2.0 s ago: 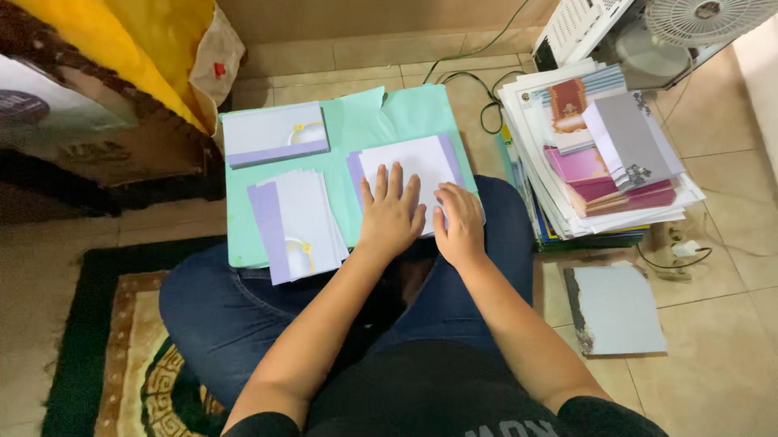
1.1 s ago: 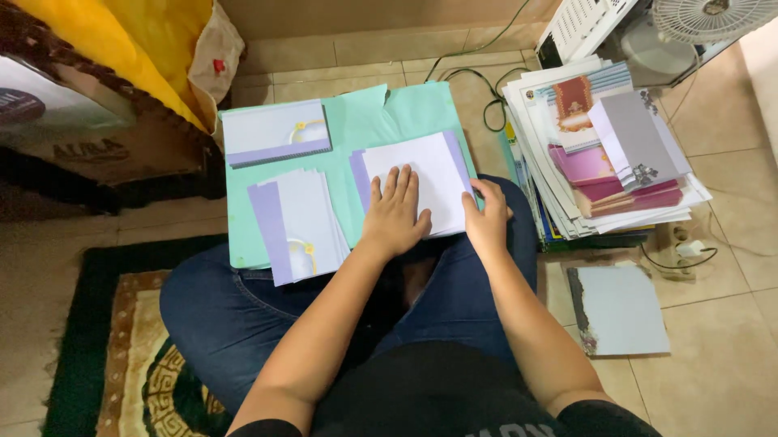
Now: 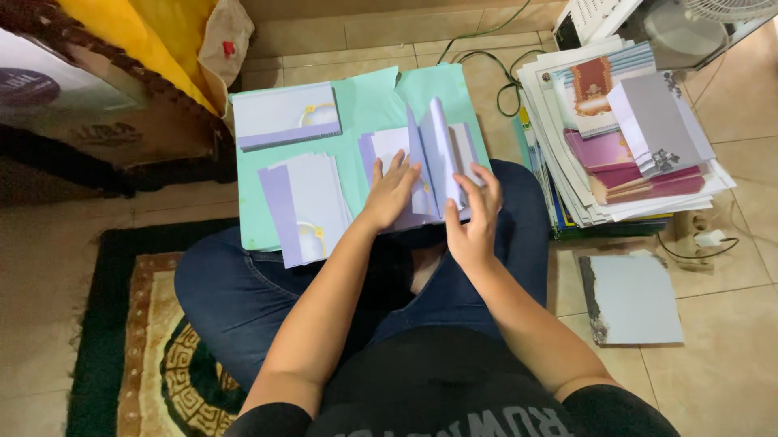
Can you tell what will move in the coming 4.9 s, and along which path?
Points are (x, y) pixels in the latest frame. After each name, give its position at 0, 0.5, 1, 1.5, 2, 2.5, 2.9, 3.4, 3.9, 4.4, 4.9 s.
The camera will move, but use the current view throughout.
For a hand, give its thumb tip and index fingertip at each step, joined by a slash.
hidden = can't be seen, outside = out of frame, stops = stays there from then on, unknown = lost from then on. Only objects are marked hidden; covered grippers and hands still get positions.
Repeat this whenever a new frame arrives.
white and lavender invitation card: (423, 168) (406, 171) (409, 171) (396, 175) stops
left hand: (420, 162)/(424, 161) (421, 165)/(423, 160) (429, 172)/(422, 161) (413, 180)/(413, 148) (411, 166)/(408, 134) (407, 158)/(398, 131) (406, 160)/(397, 133) (411, 160)/(408, 134) (415, 160)/(412, 135) (414, 155)/(409, 128) (412, 162)/(409, 136)
right hand: (450, 198)/(456, 176) (423, 207)/(432, 180) (428, 206)/(435, 178) (434, 209)/(422, 181) (435, 187)/(421, 158) (437, 202)/(422, 174) (421, 163)/(411, 136) (423, 161)/(414, 133) (431, 190)/(422, 161) (430, 186)/(421, 159) (427, 175)/(417, 147)

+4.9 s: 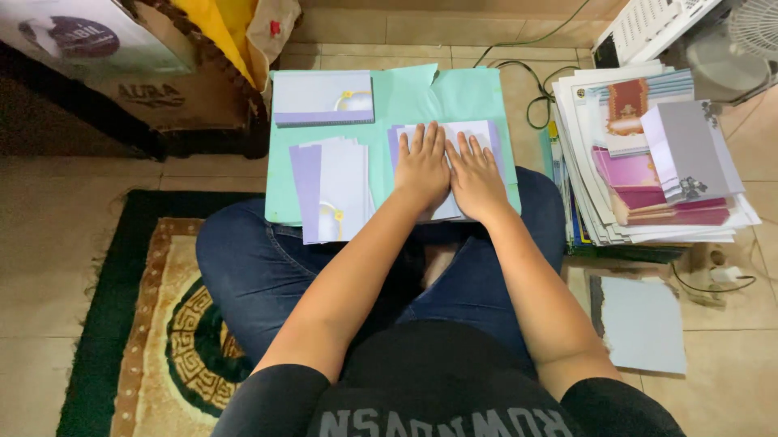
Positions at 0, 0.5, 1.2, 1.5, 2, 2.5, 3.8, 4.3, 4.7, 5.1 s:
white and lavender invitation card: (422, 172) (422, 171) (422, 170) (422, 171) (421, 172) (422, 171) (427, 173) (332, 180) stops
left hand: (441, 156)/(441, 131) (440, 164)/(436, 138) (437, 164)/(430, 136) (434, 164)/(428, 134) (435, 166)/(429, 136) (435, 166)/(428, 137) (448, 235)/(457, 189) (361, 214)/(374, 186) (417, 197)/(420, 182) (471, 187)/(466, 151)
right hand: (454, 171)/(447, 143) (449, 157)/(442, 129) (452, 159)/(436, 131) (458, 183)/(439, 152) (448, 146)/(439, 119) (456, 188)/(448, 157) (456, 135)/(455, 117) (469, 129)/(465, 124) (504, 160)/(516, 154) (495, 165)/(509, 165)

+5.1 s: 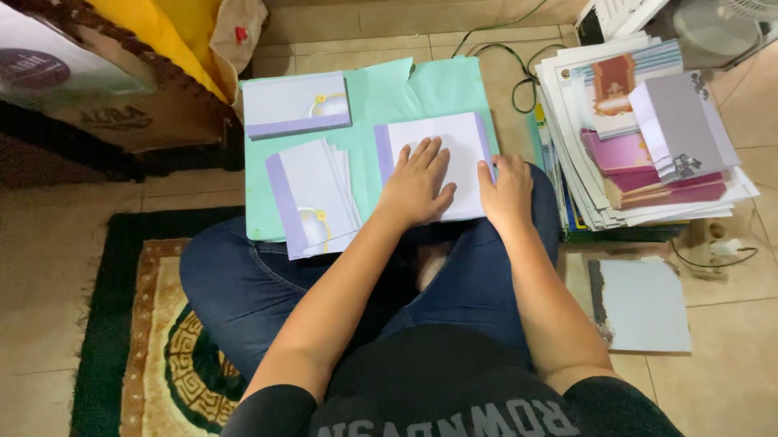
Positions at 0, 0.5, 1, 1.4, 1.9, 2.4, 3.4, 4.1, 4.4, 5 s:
white and lavender invitation card: (435, 168) (428, 164) (422, 167) (406, 172) stops
left hand: (455, 189)/(447, 152) (448, 155)/(436, 136) (432, 155)/(435, 141) (413, 153)/(396, 118) (430, 167)/(427, 140) (421, 151)/(422, 123) (417, 155)/(416, 126) (424, 151)/(422, 126) (418, 150)/(417, 125) (415, 153)/(414, 126)
right hand: (479, 163)/(493, 162) (469, 169)/(456, 162) (445, 179)/(439, 151) (442, 183)/(438, 153) (441, 185)/(433, 155) (446, 202)/(435, 173) (441, 161)/(427, 134) (440, 179)/(433, 149) (438, 160)/(429, 131) (433, 151)/(416, 125)

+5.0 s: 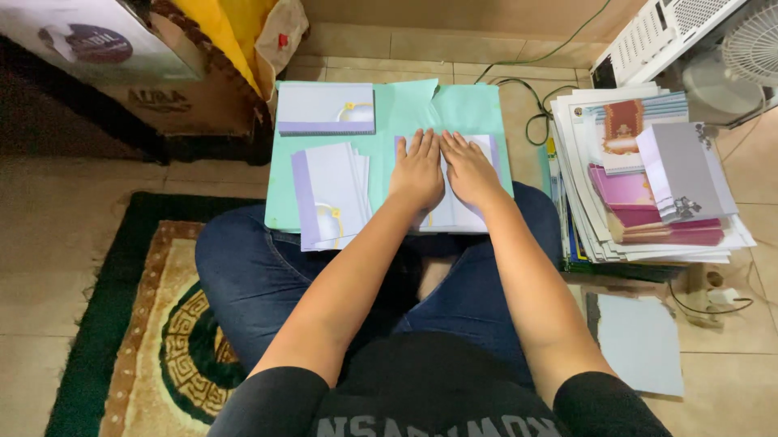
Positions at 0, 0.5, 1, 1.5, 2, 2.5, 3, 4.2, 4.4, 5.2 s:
white and lavender invitation card: (423, 183) (425, 181) (423, 183) (427, 190) (363, 177) (322, 195) stops
white and lavender invitation card: hidden hidden hidden hidden (450, 183) (450, 183) (450, 183) (445, 183) (444, 184) (428, 191)
left hand: (435, 163)/(437, 138) (436, 165)/(437, 137) (435, 166)/(436, 140) (452, 242)/(454, 200) (366, 224)/(386, 198) (396, 218)/(393, 193) (444, 198)/(430, 166) (455, 174)/(458, 175) (456, 182)/(455, 172) (448, 181)/(450, 149)
right hand: (452, 165)/(438, 139) (458, 213)/(448, 185) (448, 161)/(443, 136) (468, 174)/(461, 152) (467, 175)/(462, 155) (460, 174)/(458, 152) (492, 184)/(506, 172) (486, 185)/(463, 177) (508, 180)/(501, 159) (462, 219)/(453, 189)

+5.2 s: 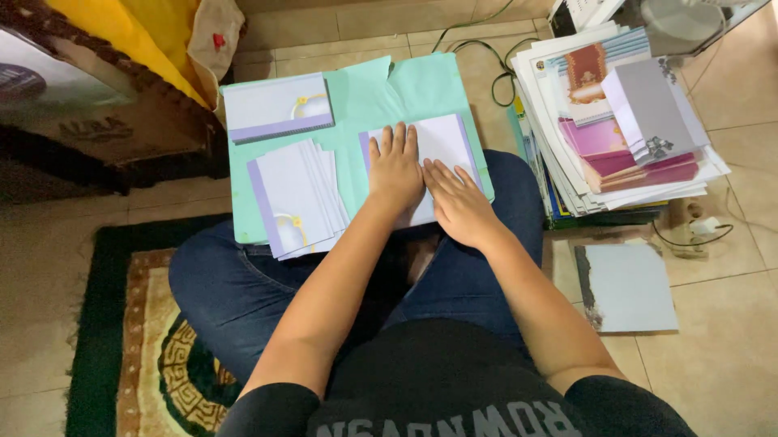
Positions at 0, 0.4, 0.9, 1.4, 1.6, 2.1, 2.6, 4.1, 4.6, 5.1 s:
left hand: (415, 163)/(411, 130) (410, 159)/(408, 130) (411, 158)/(402, 127) (408, 159)/(402, 128) (408, 159)/(402, 128) (406, 158)/(403, 128) (405, 159)/(403, 130) (408, 177)/(396, 147) (412, 152)/(408, 124) (407, 155)/(399, 128)
right hand: (436, 201)/(421, 172) (426, 170)/(412, 139) (430, 190)/(417, 160) (429, 189)/(420, 157) (433, 197)/(421, 166) (425, 176)/(414, 143) (427, 167)/(412, 137) (425, 162)/(402, 135) (436, 199)/(425, 170) (418, 153)/(410, 125)

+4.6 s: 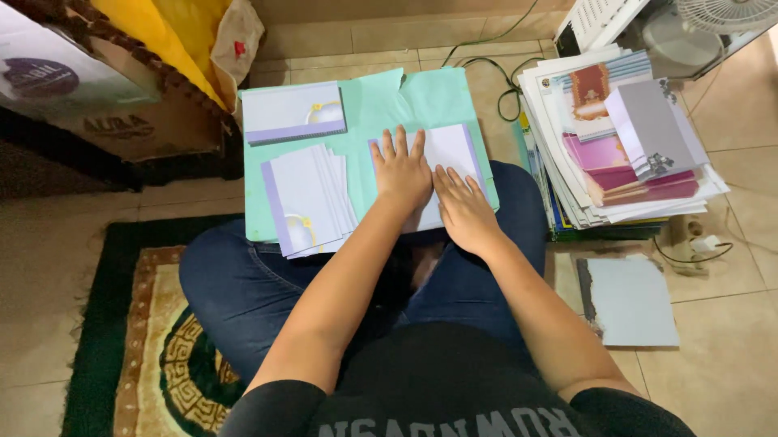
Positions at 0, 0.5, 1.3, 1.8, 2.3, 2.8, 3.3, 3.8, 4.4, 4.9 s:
white and lavender invitation card: (402, 183) (401, 184) (402, 187) (401, 184) (400, 185) (400, 182) (397, 189) (306, 195) (321, 194) (321, 194)
left hand: (422, 158)/(419, 132) (416, 161)/(410, 135) (415, 162)/(409, 136) (415, 162)/(408, 135) (413, 163)/(405, 135) (435, 210)/(437, 184) (408, 234)/(429, 215) (345, 231)/(346, 209) (433, 191)/(420, 163) (442, 193)/(433, 166)
right hand: (443, 205)/(433, 176) (427, 160)/(420, 133) (428, 162)/(419, 134) (430, 178)/(422, 149) (441, 209)/(425, 180) (442, 160)/(427, 141) (448, 155)/(433, 144) (449, 154)/(435, 145) (478, 174)/(478, 160) (470, 175)/(475, 157)

